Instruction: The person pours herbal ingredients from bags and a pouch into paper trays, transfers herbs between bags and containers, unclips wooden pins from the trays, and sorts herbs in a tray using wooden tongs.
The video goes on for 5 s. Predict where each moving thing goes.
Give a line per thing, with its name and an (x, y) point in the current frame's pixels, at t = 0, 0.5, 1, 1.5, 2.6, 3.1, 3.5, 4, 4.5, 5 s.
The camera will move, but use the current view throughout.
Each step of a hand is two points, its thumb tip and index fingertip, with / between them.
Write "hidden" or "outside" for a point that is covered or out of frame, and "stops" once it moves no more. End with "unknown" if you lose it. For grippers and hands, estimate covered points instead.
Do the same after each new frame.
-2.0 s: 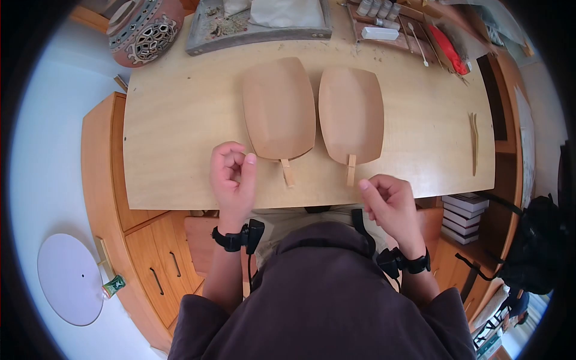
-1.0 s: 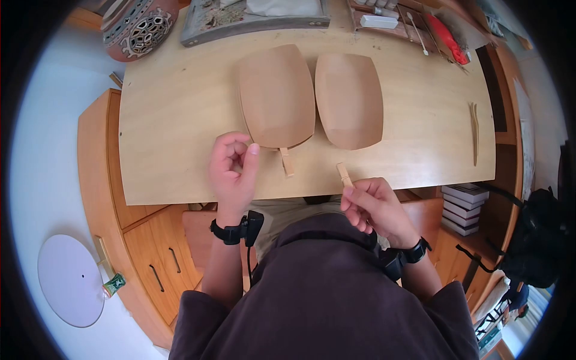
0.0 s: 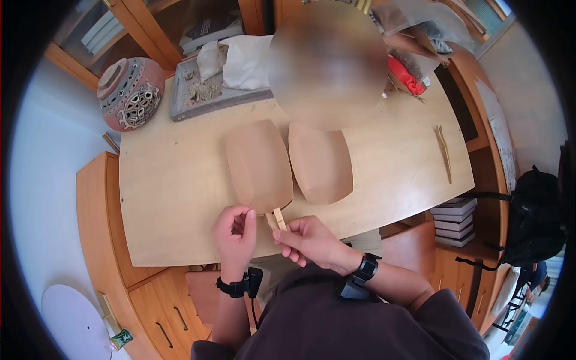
wooden clothespin: (280, 220) (296, 245) (298, 248) (309, 244) (310, 247) (307, 247) (302, 246) (295, 253) (263, 247) (234, 241)
wooden clothespin: (271, 222) (285, 245) (283, 244) (294, 243) (293, 246) (290, 247) (286, 246) (280, 242) (278, 248) (228, 241)
wooden clothespin: hidden hidden hidden hidden hidden (424, 98) (432, 108) (392, 158) (311, 246) (377, 132)
left hand: (251, 212)/(249, 213) (248, 213)/(247, 213) (280, 240)/(277, 222) (303, 243)/(306, 223) (304, 241)/(299, 213) (302, 242)/(301, 219) (297, 241)/(299, 223) (293, 238)/(298, 234) (296, 245)/(292, 232) (244, 230)/(246, 227)
right hand: (273, 231)/(279, 246) (292, 260)/(308, 267) (300, 264)/(306, 259) (312, 259)/(316, 255) (433, 93)/(428, 113) (423, 95)/(424, 107) (433, 108)/(434, 121) (392, 171)/(378, 191) (314, 262)/(318, 256) (353, 149)/(369, 170)

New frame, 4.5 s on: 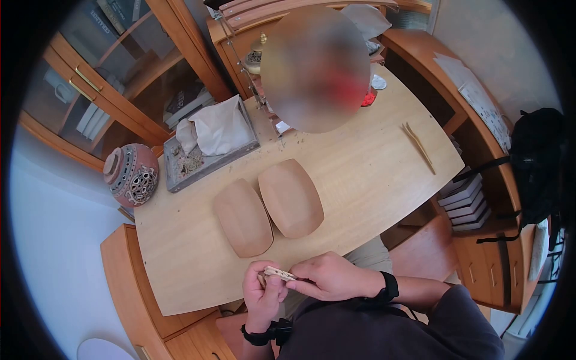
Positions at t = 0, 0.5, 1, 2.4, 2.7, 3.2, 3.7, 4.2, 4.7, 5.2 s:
wooden clothespin: (249, 281) (227, 280) (211, 276) (210, 277) (209, 277) (211, 280) (216, 270) (243, 244) (251, 209) (237, 65)
wooden clothespin: (263, 280) (227, 281) (213, 278) (214, 279) (213, 279) (213, 279) (214, 269) (236, 260) (228, 266) (215, 272)
wooden clothespin: (280, 274) (292, 171) (242, 55) (229, 35) stops
left hand: (273, 275)/(272, 265) (237, 270)/(238, 267) (220, 264)/(220, 265) (222, 267)/(221, 267) (222, 267)/(221, 267) (209, 272)/(213, 264) (209, 265)/(209, 238) (237, 255)/(244, 234) (239, 258)/(230, 242) (221, 262)/(210, 252)
right hand: (291, 287)/(299, 281) (289, 189)/(313, 200) (236, 74)/(257, 85) (222, 49)/(227, 66) (222, 45)/(228, 61) (215, 149)/(225, 150) (243, 280)/(248, 273) (258, 259)/(270, 256) (254, 233)/(270, 232) (235, 80)/(249, 91)

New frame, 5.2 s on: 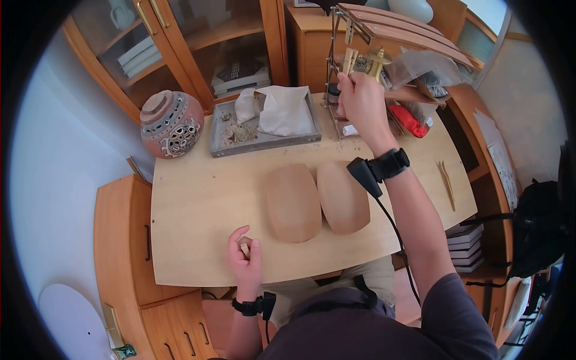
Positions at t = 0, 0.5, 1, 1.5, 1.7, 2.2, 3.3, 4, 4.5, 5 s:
wooden clothespin: (349, 62) (351, 40) (351, 33) stops
wooden clothespin: (246, 250) (246, 250) (246, 250) (248, 250) (246, 249) (255, 244) (334, 215) (339, 138) (347, 63) (353, 57)
left hand: (256, 241)/(247, 227) (257, 241)/(250, 229) (257, 242)/(253, 232) (260, 242)/(256, 232) (255, 242)/(253, 233) (253, 242)/(255, 221) (336, 223)/(348, 210) (333, 143)/(338, 137) (342, 69)/(355, 78) (341, 63)/(354, 74)
right hand: (340, 74)/(344, 88) (342, 53)/(338, 67) (342, 43)/(339, 58) (335, 53)/(335, 64) (322, 75)/(327, 79) (307, 241)/(309, 238) (335, 234)/(343, 226) (395, 207)/(396, 209) (397, 212)/(398, 216) (396, 212)/(397, 215)

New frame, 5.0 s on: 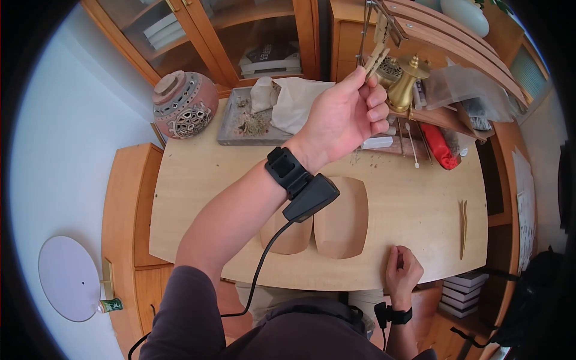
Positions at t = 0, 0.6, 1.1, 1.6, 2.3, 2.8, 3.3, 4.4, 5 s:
brown paper tray: (288, 232) (288, 232) (288, 232) (288, 232) (288, 232) (288, 232) (279, 219) (310, 245) (400, 217)
wooden clothespin: (376, 61) (384, 49) (388, 44) (387, 42) hidden hidden hidden hidden hidden
left hand: (360, 67)/(374, 84) (370, 51)/(385, 66) (375, 52)/(394, 65) (374, 50)/(391, 59) (351, 72)/(378, 83) (249, 226)/(251, 224) (257, 235)/(259, 235) (278, 264)/(275, 249) (251, 240)/(243, 228)
right hand: (396, 247)/(396, 251) (396, 248)/(396, 251) (396, 248)/(396, 251) (395, 248)/(395, 251) (395, 248)/(397, 250) (394, 247)/(397, 250) (387, 255)/(390, 257) (342, 264)/(343, 278) (421, 241)/(415, 253)

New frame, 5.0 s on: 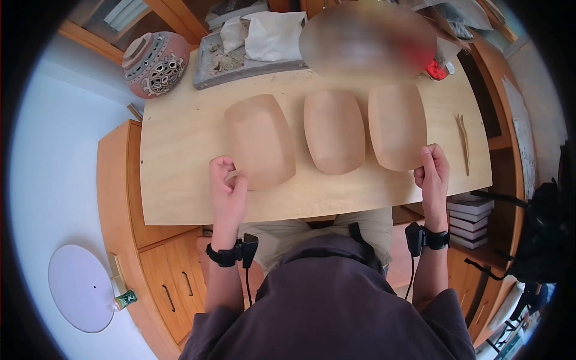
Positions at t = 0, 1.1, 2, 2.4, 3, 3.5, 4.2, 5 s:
brown paper tray: (397, 124) (396, 133) (400, 138) (400, 139) (396, 135) (393, 133) stops
brown paper tray: (260, 142) (269, 150) (267, 154) (266, 155) (268, 153) (269, 149) stops
left hand: (242, 172)/(232, 160) (245, 180)/(243, 196) (246, 180)/(243, 198) (248, 181)/(244, 198) (243, 181)/(242, 196) (243, 178)/(239, 190) (246, 173)/(238, 201) (250, 172)/(243, 201)
right hand: (424, 146)/(421, 160) (419, 158)/(417, 171) (418, 161)/(417, 174) (420, 160)/(418, 174) (418, 159)/(416, 170) (416, 157)/(415, 168) (417, 156)/(417, 171) (419, 157)/(418, 173)

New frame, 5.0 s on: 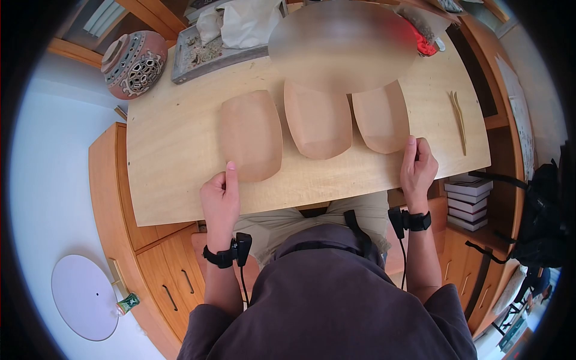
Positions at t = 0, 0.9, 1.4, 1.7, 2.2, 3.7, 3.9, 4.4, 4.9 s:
brown paper tray: (318, 116) (318, 116) (318, 116) (425, 117) (426, 91) (365, 110) (361, 109) (354, 103) (351, 112)
brown paper tray: (380, 113) (385, 104) (272, 114) (279, 116) (289, 119) (289, 119) (289, 119) (290, 119) (291, 125)
brown paper tray: (251, 136) (215, 138) (209, 136) (209, 136) (213, 140) (226, 134) stops
left hand: (232, 163)/(228, 194) (203, 170)/(209, 192) (243, 146)/(242, 170) (256, 148)/(248, 151) (224, 185)/(220, 174) (242, 179)/(231, 168) (238, 182)/(227, 171) (287, 173)/(284, 150) (284, 174)/(293, 167)
right hand: (411, 136)/(412, 153) (405, 130)/(402, 150) (348, 127)/(352, 116) (442, 137)/(446, 129) (448, 113)/(446, 107) (383, 136)/(383, 131) (382, 135)/(382, 129) (372, 134)/(373, 125) (373, 142)/(373, 135)

